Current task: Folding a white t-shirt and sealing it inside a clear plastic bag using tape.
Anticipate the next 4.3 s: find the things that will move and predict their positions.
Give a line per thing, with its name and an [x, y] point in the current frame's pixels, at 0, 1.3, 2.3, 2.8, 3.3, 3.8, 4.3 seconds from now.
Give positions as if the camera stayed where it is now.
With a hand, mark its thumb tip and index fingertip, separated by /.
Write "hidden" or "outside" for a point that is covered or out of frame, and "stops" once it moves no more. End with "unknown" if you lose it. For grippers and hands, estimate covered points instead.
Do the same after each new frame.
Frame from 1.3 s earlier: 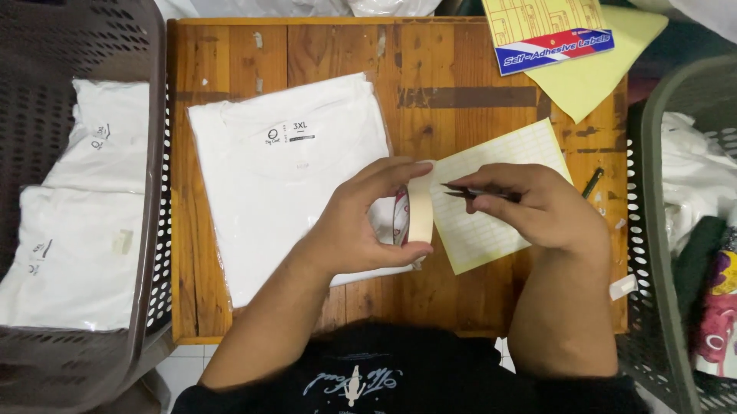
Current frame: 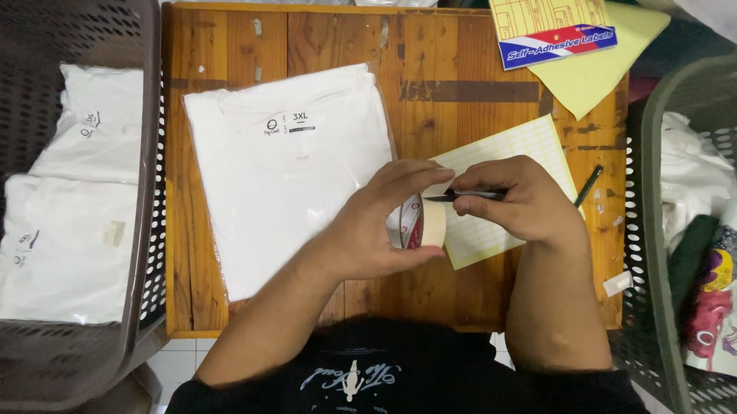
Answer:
roll of masking tape: [421, 222] [419, 221] [415, 221] [414, 220] [414, 215] [494, 172] [468, 198]
black thread snips: [463, 195] [463, 197] [459, 196] [460, 185] [457, 173] [509, 141] [377, 218]
small piece of masking tape: hidden hidden hidden [435, 166] [422, 151] [320, 235] [321, 258]
left hand: [444, 256]/[450, 174] [440, 261]/[446, 171] [439, 257]/[445, 172] [439, 258]/[440, 157] [447, 259]/[431, 158] [314, 216]/[306, 176] [317, 267]/[330, 211]
right hand: [455, 205]/[450, 196] [456, 208]/[453, 196] [446, 206]/[448, 197] [456, 197]/[453, 184] [433, 240]/[448, 177] [459, 192]/[521, 150] [330, 258]/[378, 236]

